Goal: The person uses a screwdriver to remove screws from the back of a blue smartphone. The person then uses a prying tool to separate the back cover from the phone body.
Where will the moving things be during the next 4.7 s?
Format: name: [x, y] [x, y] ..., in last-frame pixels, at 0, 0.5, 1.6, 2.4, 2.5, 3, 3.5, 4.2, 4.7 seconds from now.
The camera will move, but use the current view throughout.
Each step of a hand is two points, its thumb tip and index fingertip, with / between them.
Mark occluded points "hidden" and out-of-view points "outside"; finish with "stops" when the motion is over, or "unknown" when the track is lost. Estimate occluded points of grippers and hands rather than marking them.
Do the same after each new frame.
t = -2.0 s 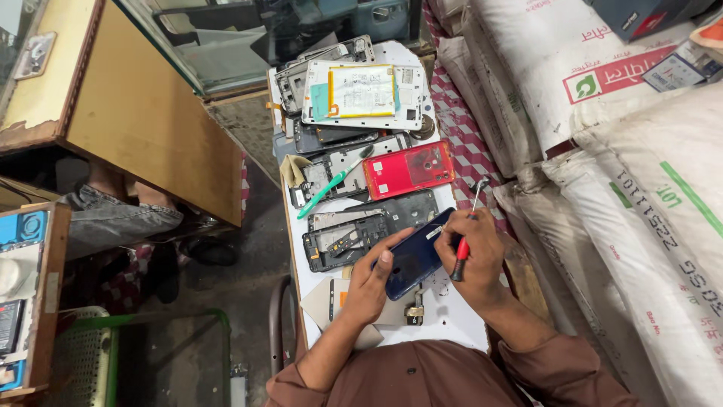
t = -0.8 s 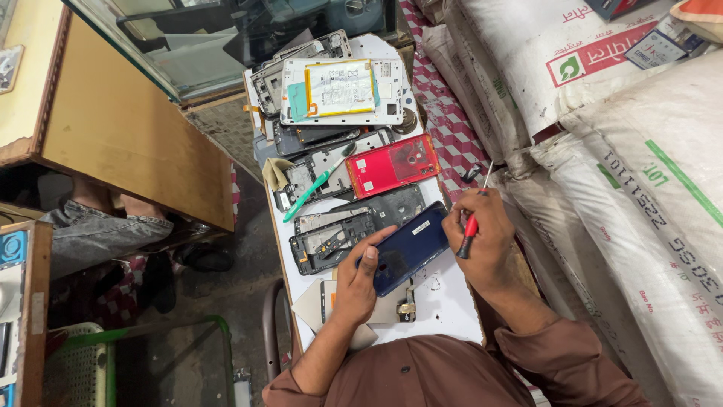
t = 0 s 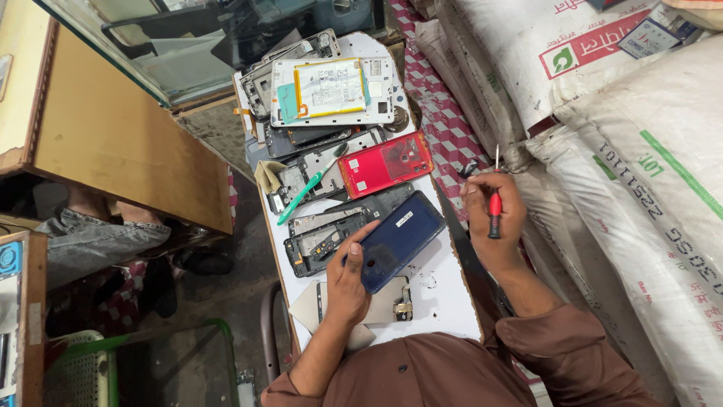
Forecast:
dark blue phone back cover: [401, 241] [406, 247] [409, 255] [409, 250] [410, 250] [398, 238] stops
red and black screwdriver: [495, 202] [470, 215] [473, 223] [485, 222] [485, 222] [481, 226] [487, 203] [446, 222] [486, 205]
left hand: [354, 245]/[377, 227] [363, 247]/[384, 232] [371, 249]/[394, 240] [366, 246]/[388, 238] [367, 246]/[387, 239] [351, 240]/[373, 229] stops
right hand: [472, 190]/[473, 182] [447, 199]/[440, 186] [432, 215]/[447, 210] [450, 202]/[465, 206] [453, 201]/[466, 204] [453, 202]/[460, 204] [465, 185]/[472, 166] [430, 214]/[428, 205] [466, 182]/[463, 191]

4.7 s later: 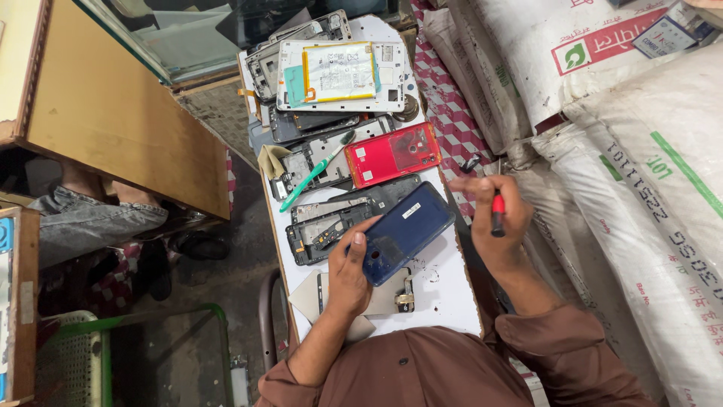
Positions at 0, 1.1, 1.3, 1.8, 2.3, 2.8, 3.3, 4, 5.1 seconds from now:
dark blue phone back cover: [407, 233] [400, 242] [399, 244] [401, 245] [399, 245] [400, 244] [404, 247] [395, 238] [392, 243]
red and black screwdriver: [498, 202] [475, 224] [475, 229] [478, 231] [477, 232] [476, 232] [478, 234] [467, 239] [457, 234]
left hand: [358, 234]/[381, 221] [329, 237]/[379, 220] [321, 239]/[381, 219] [320, 248]/[382, 221] [322, 246]/[382, 222] [327, 246]/[383, 222] [341, 245]/[385, 224] [347, 256]/[374, 202] [329, 249]/[374, 215]
right hand: [479, 178]/[476, 187] [451, 209]/[444, 200] [453, 212]/[443, 206] [456, 211]/[447, 209] [457, 210]/[447, 206] [455, 211]/[447, 207] [458, 213]/[448, 208] [445, 214]/[444, 210] [431, 220]/[435, 198]

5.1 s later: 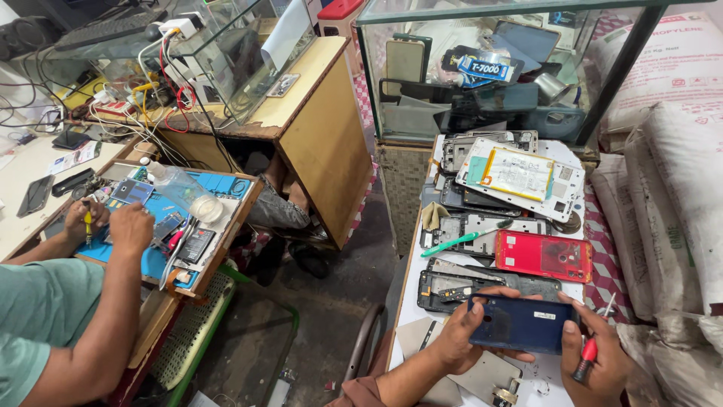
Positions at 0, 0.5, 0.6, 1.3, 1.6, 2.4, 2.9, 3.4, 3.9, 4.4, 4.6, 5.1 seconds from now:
red and black screwdriver: [591, 348] [583, 348] [583, 347] [584, 348] [583, 349] [581, 379] [516, 377] [515, 379] [517, 381] [525, 378] [530, 376] [535, 379]
left hand: [474, 299]/[515, 292] [470, 300]/[515, 285] [469, 300]/[515, 284] [476, 311]/[522, 293] [471, 305]/[520, 289] [458, 294]/[511, 288] stops
right hand: [566, 322]/[577, 305] [552, 331]/[572, 302] [551, 330]/[572, 303] [556, 326]/[571, 304] [562, 324]/[571, 304] [568, 361]/[571, 332] [497, 354]/[502, 341] [495, 361]/[495, 345] [498, 362]/[495, 348] [502, 355]/[499, 342] [507, 356]/[502, 343] [512, 361]/[504, 346]

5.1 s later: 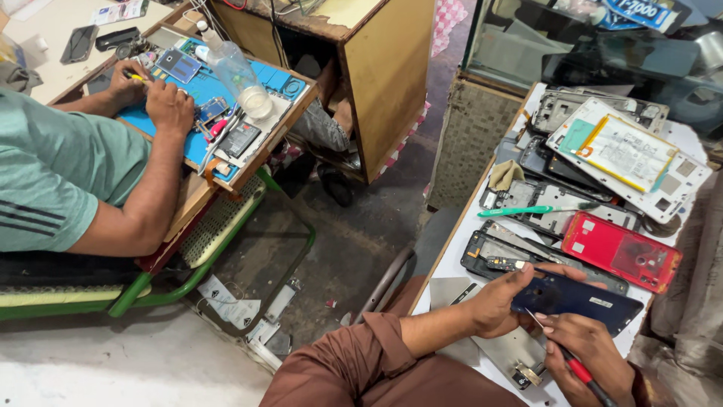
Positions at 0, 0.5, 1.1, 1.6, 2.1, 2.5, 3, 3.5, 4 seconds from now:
dark blue phone back cover: [577, 305] [577, 303] [573, 298] [572, 294] [568, 280] [586, 293] stops
red and black screwdriver: [575, 366] [586, 362] [578, 359] [576, 358] [579, 338] [586, 349] [588, 353] [579, 355] [575, 353]
left hand: [526, 261]/[574, 282] [525, 263]/[573, 280] [522, 261]/[572, 279] [522, 259]/[572, 275] [509, 246]/[559, 253] [529, 253]/[578, 265] [532, 255]/[581, 271] [532, 257]/[577, 273] [531, 256]/[573, 270]
right hand: [551, 341]/[551, 327] [557, 337]/[558, 321] [550, 336]/[554, 322] [548, 335]/[550, 318] [550, 319]/[555, 308] [559, 328]/[567, 315] [561, 330]/[571, 320] [555, 325]/[567, 318] [553, 324]/[565, 313]

